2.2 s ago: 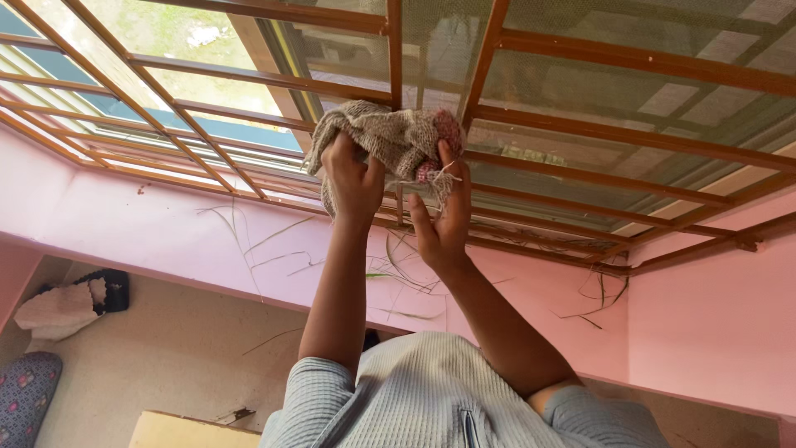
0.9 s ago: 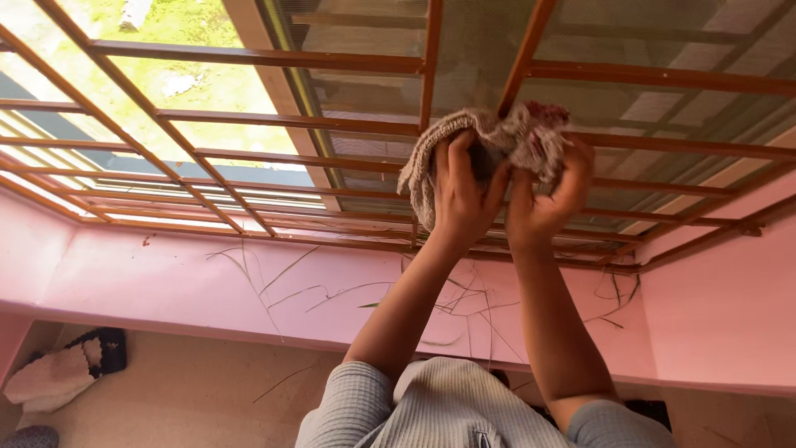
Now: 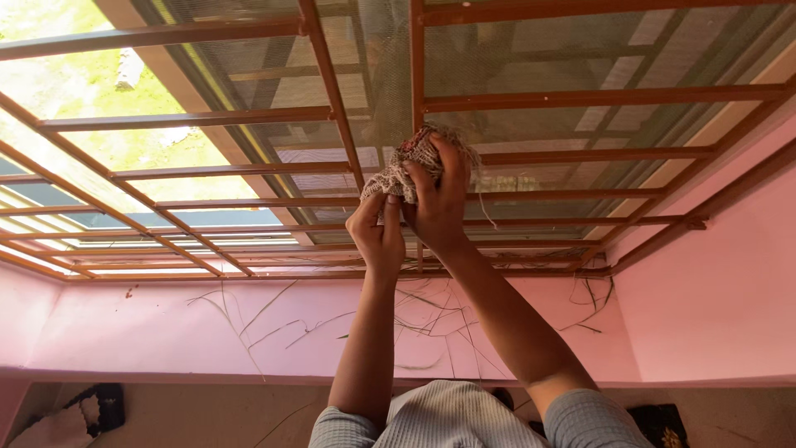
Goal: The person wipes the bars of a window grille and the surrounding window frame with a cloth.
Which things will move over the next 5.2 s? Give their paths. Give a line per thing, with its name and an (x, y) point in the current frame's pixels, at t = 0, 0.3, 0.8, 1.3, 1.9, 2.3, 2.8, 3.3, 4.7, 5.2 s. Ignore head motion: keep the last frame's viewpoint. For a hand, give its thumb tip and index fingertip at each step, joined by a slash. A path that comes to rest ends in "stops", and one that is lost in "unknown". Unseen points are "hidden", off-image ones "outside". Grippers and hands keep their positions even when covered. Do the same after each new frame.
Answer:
frayed grey knitted cloth with red stripe: (417, 168) (482, 188) (503, 194) (600, 192) (494, 194) (670, 214) (742, 169) (731, 182) (709, 237) outside
left hand: (390, 194)/(396, 199) (382, 218)/(392, 207) (419, 160)/(444, 172) (421, 175)/(430, 177) (425, 179)/(438, 175) (438, 184)/(445, 180) (438, 184)/(443, 178) (466, 187)/(459, 177) (455, 185)/(448, 179) (464, 194)/(455, 184)
right hand: (394, 181)/(412, 156) (485, 161)/(502, 155) (437, 185)/(467, 146) (582, 170)/(612, 148) (475, 202)/(503, 171) (689, 185)/(748, 189) (765, 139)/outside (749, 157)/outside (724, 232)/(793, 216) outside

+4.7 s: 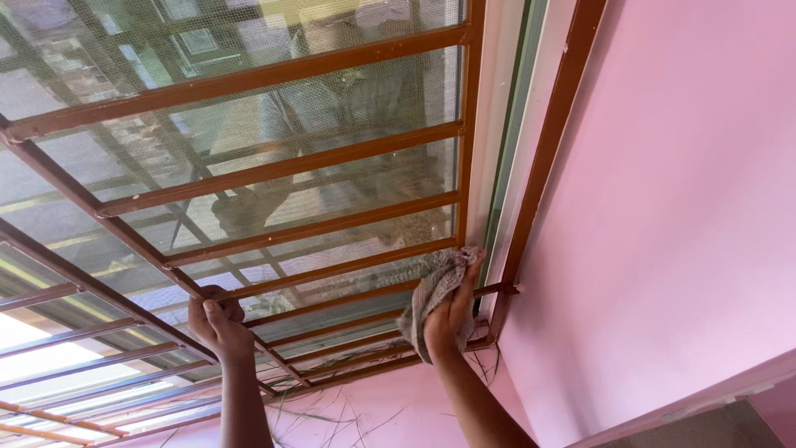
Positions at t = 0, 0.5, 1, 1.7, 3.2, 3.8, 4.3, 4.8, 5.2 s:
frayed grey knitted cloth with red stripe: (438, 289) (486, 177) (468, 148) (371, 199) (139, 253) (180, 294) (213, 304) (324, 271) (274, 266)
left hand: (202, 302)/(221, 292) (211, 308)/(227, 296) (216, 301)/(227, 290) (212, 298)/(225, 298) (186, 327)/(210, 296) (195, 341)/(230, 295) (170, 349)/(216, 296) (182, 347)/(212, 314) (183, 328)/(213, 307)
right hand: (453, 281)/(483, 258) (511, 165)/(535, 155) (446, 166)/(469, 125) (317, 214)/(325, 165) (98, 240)/(19, 210) (145, 291)/(120, 261) (188, 309)/(147, 284) (274, 257)/(274, 227) (236, 271)/(228, 237)

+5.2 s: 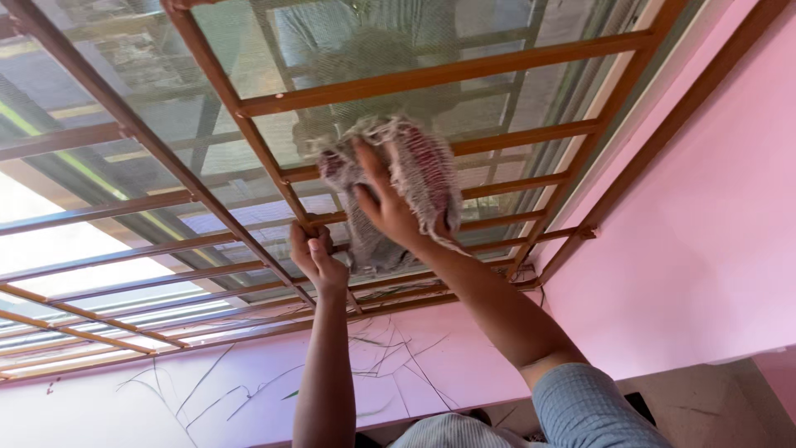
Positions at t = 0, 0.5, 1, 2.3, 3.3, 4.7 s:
frayed grey knitted cloth with red stripe: (398, 184) (543, 186) (449, 212) (281, 198) (362, 253) (512, 213)
left hand: (307, 241)/(319, 224) (283, 259)/(301, 237) (288, 261)/(297, 237) (295, 288)/(279, 258) (364, 313)/(331, 266) (533, 287)/(497, 241)
right hand: (350, 187)/(358, 146) (515, 190)/(546, 160) (405, 233)/(396, 208) (254, 224)/(233, 196) (345, 251)/(338, 235) (488, 223)/(490, 193)

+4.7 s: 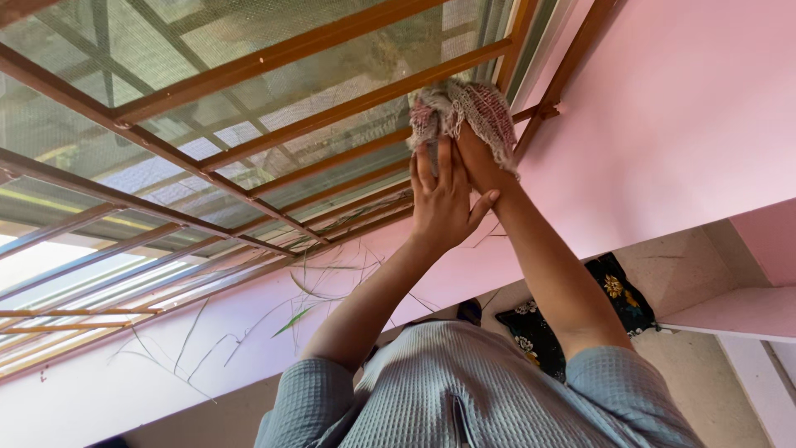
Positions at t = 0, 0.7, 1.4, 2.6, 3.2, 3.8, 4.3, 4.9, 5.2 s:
frayed grey knitted cloth with red stripe: (463, 119) (337, 205) (418, 181) (519, 136) (566, 78) (529, 134) (462, 175) (405, 200) (403, 203)
left hand: (493, 193)/(452, 153) (294, 236)/(259, 216) (257, 211)/(248, 194) (270, 201)/(250, 194) (267, 200)/(254, 196) (262, 206)/(225, 204) (266, 202)/(230, 200) (264, 204)/(244, 192) (266, 218)/(230, 197)
right hand: (439, 135)/(437, 101) (319, 229)/(314, 197) (404, 193)/(407, 160) (502, 154)/(511, 131) (554, 105)/(564, 82) (512, 147)/(566, 132) (435, 190)/(460, 165) (412, 193)/(400, 175) (377, 210)/(365, 193)

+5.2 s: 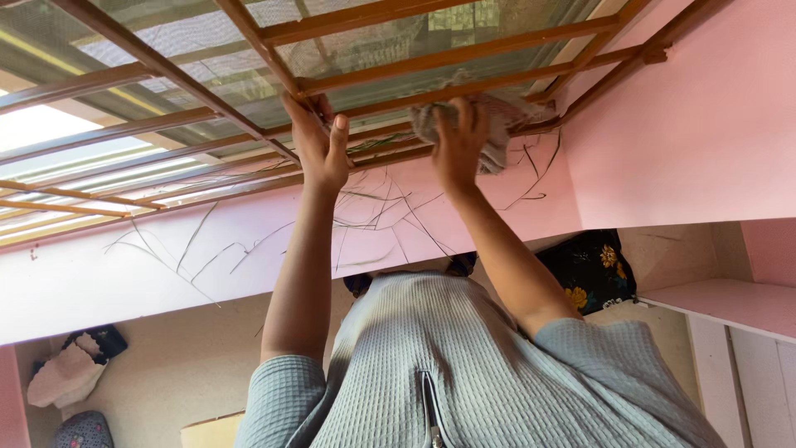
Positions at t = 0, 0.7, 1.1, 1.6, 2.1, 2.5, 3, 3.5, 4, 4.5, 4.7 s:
frayed grey knitted cloth with red stripe: (475, 128) (416, 141) (329, 163) (290, 146) (287, 159) (193, 182) (96, 187) (14, 212) (109, 201) (140, 200) (172, 196)
left hand: (338, 117)/(293, 80) (338, 204)/(342, 196) (311, 189)/(307, 168) (296, 181)/(263, 166) (284, 175)/(287, 175) (179, 207)/(171, 197) (99, 217)/(88, 197) (23, 240)/(13, 225) (135, 221)/(149, 212) (179, 223)/(195, 209) (205, 214)/(222, 204)
right hand: (441, 131)/(435, 108) (416, 142)/(401, 119) (336, 190)/(313, 178) (291, 189)/(266, 171) (280, 184)/(245, 152) (208, 199)/(180, 201) (77, 200)/(53, 201) outside (94, 216)/(60, 206) (133, 201)/(83, 191) (167, 197)/(122, 182)

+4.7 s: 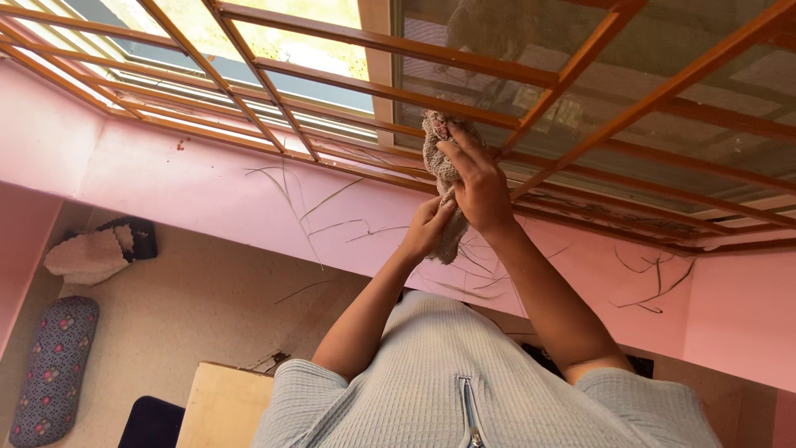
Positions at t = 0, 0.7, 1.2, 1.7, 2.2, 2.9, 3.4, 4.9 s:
frayed grey knitted cloth with red stripe: (445, 172) (509, 127) (468, 74) (307, 34) (426, 74) (520, 107) (364, 75) (503, 42)
left hand: (451, 201)/(463, 197) (506, 181)/(517, 147) (438, 136)/(444, 101) (252, 112)/(224, 65) (441, 69)/(459, 7) (552, 81)/(586, 40) (363, 36)/outside outside
right hand: (454, 174)/(441, 143) (527, 133)/(548, 102) (456, 96)/(474, 53) (287, 94)/(285, 37) (446, 104)/(468, 51) (603, 116)/(596, 59) (586, 99)/(591, 65) (581, 109)/(584, 77)

